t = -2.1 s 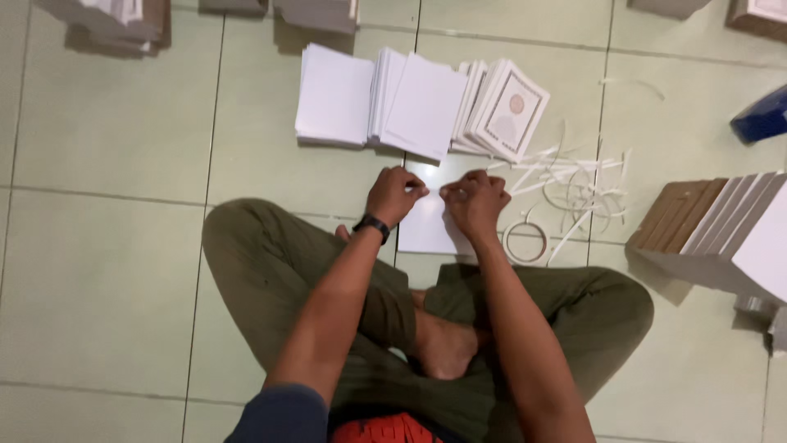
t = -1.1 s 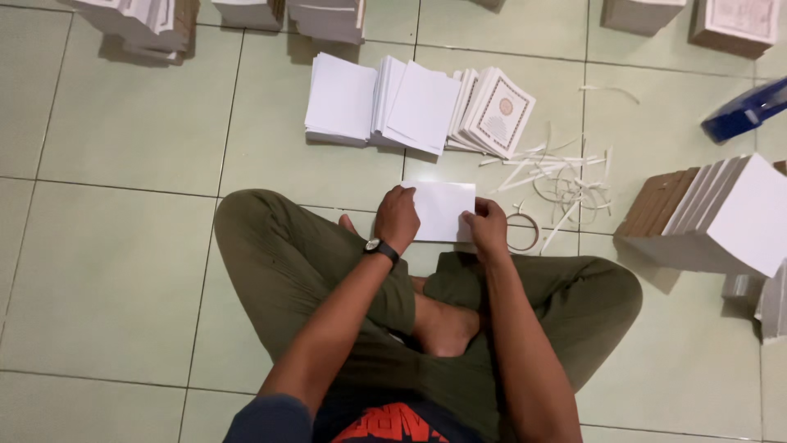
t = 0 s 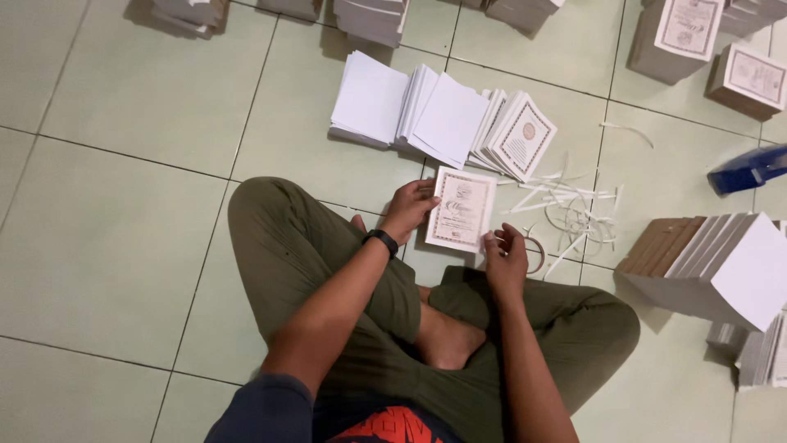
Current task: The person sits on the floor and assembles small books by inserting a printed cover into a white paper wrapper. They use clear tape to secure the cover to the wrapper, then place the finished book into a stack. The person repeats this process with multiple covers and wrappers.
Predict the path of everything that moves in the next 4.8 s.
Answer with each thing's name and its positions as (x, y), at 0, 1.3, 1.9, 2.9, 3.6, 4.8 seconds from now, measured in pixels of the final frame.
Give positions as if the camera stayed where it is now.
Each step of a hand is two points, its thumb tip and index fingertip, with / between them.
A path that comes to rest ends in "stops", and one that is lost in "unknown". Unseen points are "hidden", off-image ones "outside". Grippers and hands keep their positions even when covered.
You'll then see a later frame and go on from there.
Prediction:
small book with ornate title page: (461, 210) (465, 223) (465, 224) (469, 229) (461, 231) (461, 232)
left hand: (442, 198)/(437, 182) (432, 208)/(441, 201) (425, 203)/(431, 200) (405, 186)/(413, 186) stops
right hand: (490, 234)/(505, 227) (431, 244)/(426, 238) (421, 237)/(423, 233) (433, 240)/(432, 242) (428, 240)/(427, 240) (425, 244)/(426, 240)

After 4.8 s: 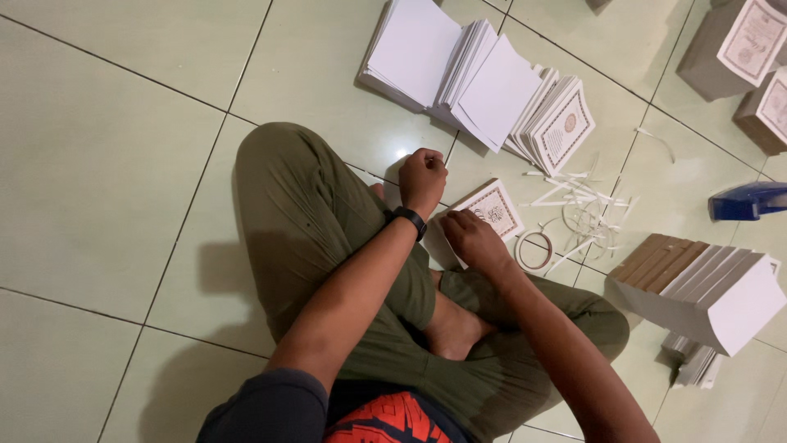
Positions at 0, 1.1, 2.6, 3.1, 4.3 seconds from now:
small book with ornate title page: (484, 221) (486, 221) (464, 212) (459, 205) (467, 202)
folded printed sheet with gold medallion: (564, 128) (564, 128) (564, 128) (571, 127) (529, 285)
left hand: (437, 160)/(443, 159) (437, 158)/(443, 157) (511, 242)/(521, 232) (475, 239)/(487, 233) (519, 262)/(521, 255)
right hand: (445, 228)/(446, 224) (439, 230)/(441, 226) (597, 231)/(625, 220) (556, 167)/(559, 149) (613, 275)/(648, 249)

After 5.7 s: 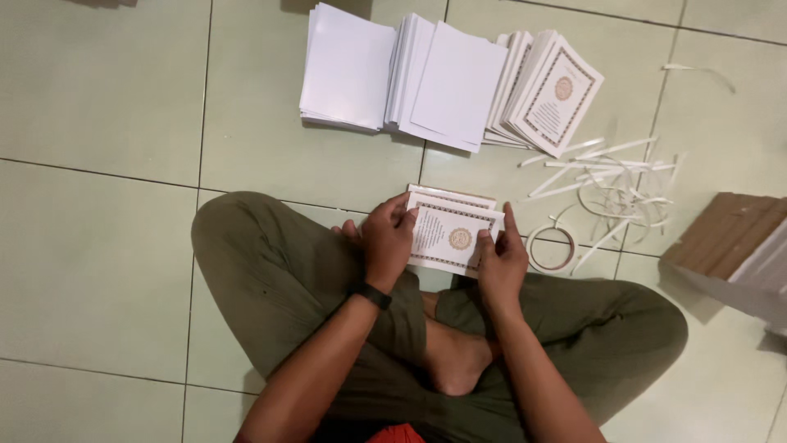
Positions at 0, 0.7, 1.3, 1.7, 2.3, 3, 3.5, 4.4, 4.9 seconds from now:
folded printed sheet with gold medallion: (451, 235) (450, 235) (444, 243) (441, 216) (467, 248) (446, 236) (449, 229) stops
left hand: (412, 209)/(406, 195) (431, 202)/(429, 196) (445, 236)/(449, 200) (428, 241)/(428, 199) (413, 195)/(409, 186) (411, 199)/(405, 199) (413, 211)/(403, 197) (407, 211)/(401, 194) (407, 215)/(403, 199)
right hand: (488, 236)/(510, 209) (475, 234)/(498, 213) (488, 256)/(491, 254) (489, 273)/(517, 215) (492, 240)/(492, 239) (481, 230)/(490, 222) (487, 224)/(496, 214) stops

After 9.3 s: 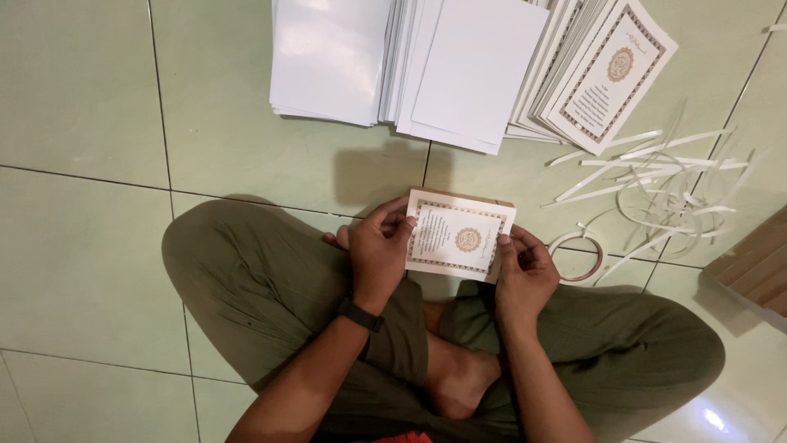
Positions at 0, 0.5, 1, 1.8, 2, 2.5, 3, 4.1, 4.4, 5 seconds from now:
folded printed sheet with gold medallion: (460, 236) (459, 236) (458, 236) (458, 235) (457, 237) (451, 244) (452, 247) (454, 252) (456, 245) (469, 254)
left hand: (413, 221)/(410, 200) (412, 220)/(410, 199) (412, 221)/(409, 200) (408, 217)/(403, 198) (408, 215)/(402, 192) (437, 205)/(437, 200) (431, 206)/(432, 195) (444, 217)/(438, 213) (448, 213)/(438, 210) (442, 256)/(426, 234)
right hand: (503, 236)/(512, 228) (504, 238)/(514, 229) (504, 238)/(513, 229) (502, 238)/(514, 230) (501, 234)/(521, 227) (454, 207)/(471, 205) (497, 221)/(510, 215) (468, 214)/(495, 206) (506, 220)/(537, 210) (554, 257)/(564, 252)

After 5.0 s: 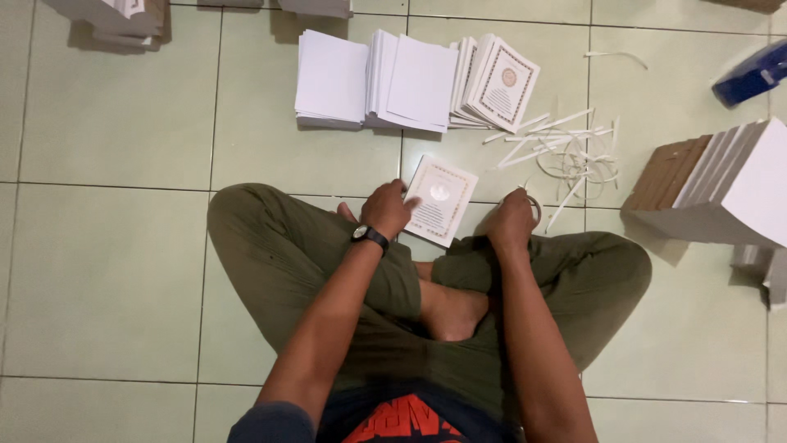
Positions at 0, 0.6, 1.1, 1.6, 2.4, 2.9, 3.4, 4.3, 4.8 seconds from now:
thin white tape roll: (523, 212) (528, 216) (491, 262) (467, 256) (465, 253) (507, 206) (517, 204) (516, 209) (513, 212)
left hand: (417, 199)/(403, 191) (437, 230)/(476, 176) (484, 244)/(501, 212) (449, 246)/(449, 214) (433, 230)/(427, 233) (399, 169)/(404, 168) (402, 163)/(404, 163) stops
right hand: (503, 208)/(510, 204) (549, 230)/(564, 218) (526, 265)/(528, 258) (460, 282)/(460, 268) (476, 266)/(472, 259) (498, 193)/(496, 188) (500, 181)/(494, 180) (482, 176)/(485, 174) (486, 178)/(488, 176)

